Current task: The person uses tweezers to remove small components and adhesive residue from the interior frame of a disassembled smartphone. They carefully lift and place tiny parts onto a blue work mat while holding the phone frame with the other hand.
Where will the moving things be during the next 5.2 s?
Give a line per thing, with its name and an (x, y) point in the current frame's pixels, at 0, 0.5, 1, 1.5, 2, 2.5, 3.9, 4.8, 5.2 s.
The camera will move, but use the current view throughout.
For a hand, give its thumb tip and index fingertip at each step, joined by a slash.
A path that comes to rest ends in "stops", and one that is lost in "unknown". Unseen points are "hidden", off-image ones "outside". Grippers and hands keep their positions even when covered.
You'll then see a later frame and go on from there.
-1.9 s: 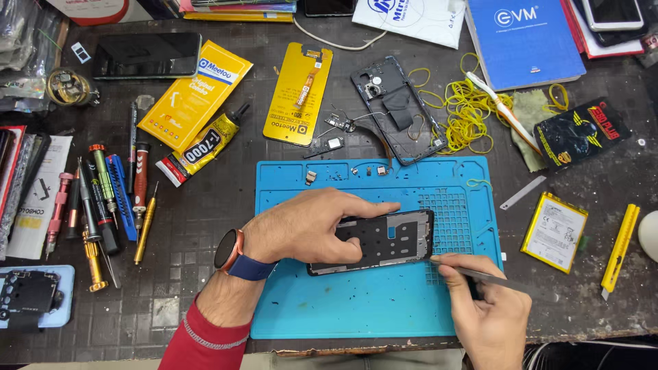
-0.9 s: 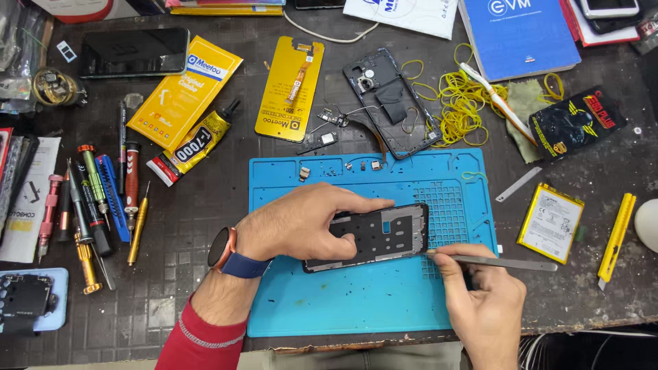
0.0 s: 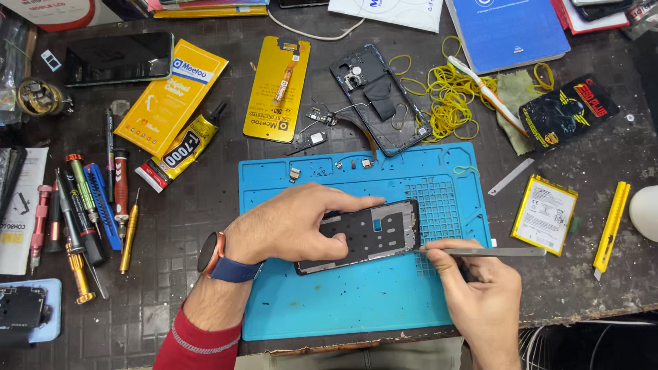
black and silver phone mid-frame: (359, 236) (358, 239) (354, 241) (349, 247) (363, 260) (364, 248) (367, 249) (375, 240) (388, 250)
silver metal tweezers: (483, 252) (509, 239) (436, 271) (416, 296) (475, 317) (460, 324) (457, 327) (431, 334) (400, 343)
left hand: (338, 249)/(380, 205) (344, 251)/(386, 205) (336, 246)/(373, 208) (332, 249)/(369, 217) (344, 260)/(385, 234) (343, 253)/(376, 220) (347, 251)/(383, 222) (354, 241)/(382, 209) (369, 250)/(391, 219)
right hand: (433, 251)/(434, 243) (467, 244)/(455, 247) (425, 263)/(427, 241) (429, 286)/(414, 262) (435, 293)/(434, 292) (429, 300)/(428, 302) (419, 276)/(427, 268) (412, 280)/(416, 262) (397, 290)/(395, 269)

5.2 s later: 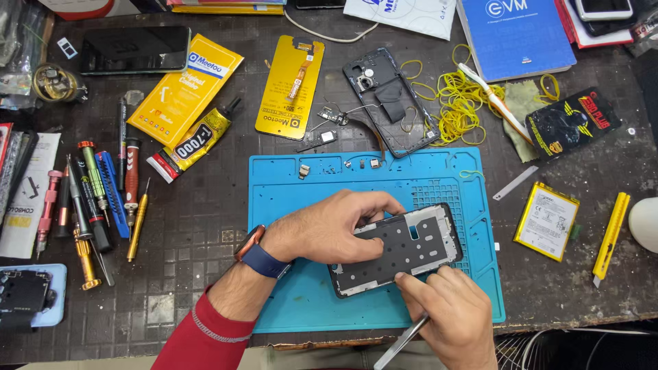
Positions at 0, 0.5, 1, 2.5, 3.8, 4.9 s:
black and silver phone mid-frame: (395, 250) (398, 239) (388, 196) stops
silver metal tweezers: (403, 341) (487, 332) (506, 330) (496, 272) (488, 266) (470, 275)
left hand: (376, 249)/(399, 219) (379, 238)/(397, 211) (380, 241)/(383, 210) (384, 213)/(384, 187) stops
right hand: (401, 289)/(401, 268) (456, 274)/(452, 274) (479, 261)/(520, 269) (456, 266)/(465, 249) (449, 260)/(459, 255) (434, 271)/(445, 264)

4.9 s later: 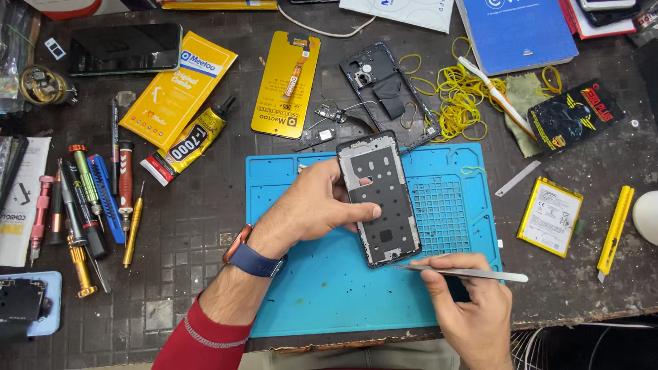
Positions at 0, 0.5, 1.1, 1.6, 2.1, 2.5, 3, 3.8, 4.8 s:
black and silver phone mid-frame: (378, 199) (378, 200) (378, 200) (379, 200) (379, 202) (356, 202) (333, 207) (358, 212) (358, 212)
silver metal tweezers: (463, 272) (465, 277) (465, 277) (462, 280) (472, 276) (467, 275) (463, 273) (442, 278) (438, 277)
left hand: (377, 214)/(375, 186) (377, 214)/(375, 187) (377, 213)/(376, 186) (376, 214)/(374, 187) (385, 209)/(378, 195) (368, 207)/(334, 117) (334, 188)/(307, 149) (354, 211)/(334, 164) (354, 212)/(336, 161)
right hand: (427, 270)/(438, 262) (426, 268)/(442, 265) (426, 267)/(443, 264) (422, 273)/(442, 266) (433, 271)/(449, 262) (431, 271)/(450, 262) (429, 274)/(454, 259) (409, 273)/(415, 269) (405, 271)/(411, 270)

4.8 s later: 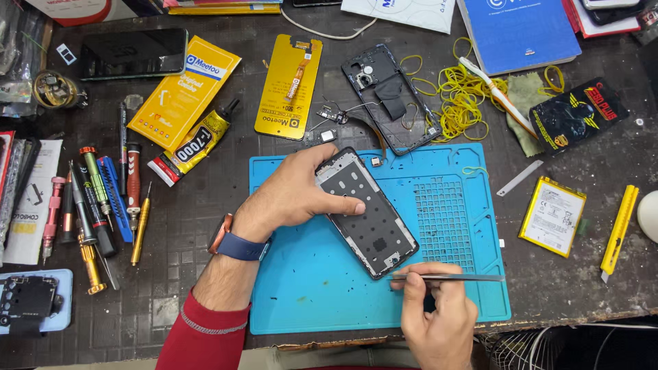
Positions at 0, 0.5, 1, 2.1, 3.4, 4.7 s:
silver metal tweezers: (445, 277) (441, 277) (436, 274) (433, 259) (390, 250) (378, 278)
right hand: (411, 271)/(418, 270) (408, 273)/(413, 270) (405, 273)/(408, 267) (400, 265)/(403, 257) (375, 275)/(380, 275) (378, 286)/(387, 274)

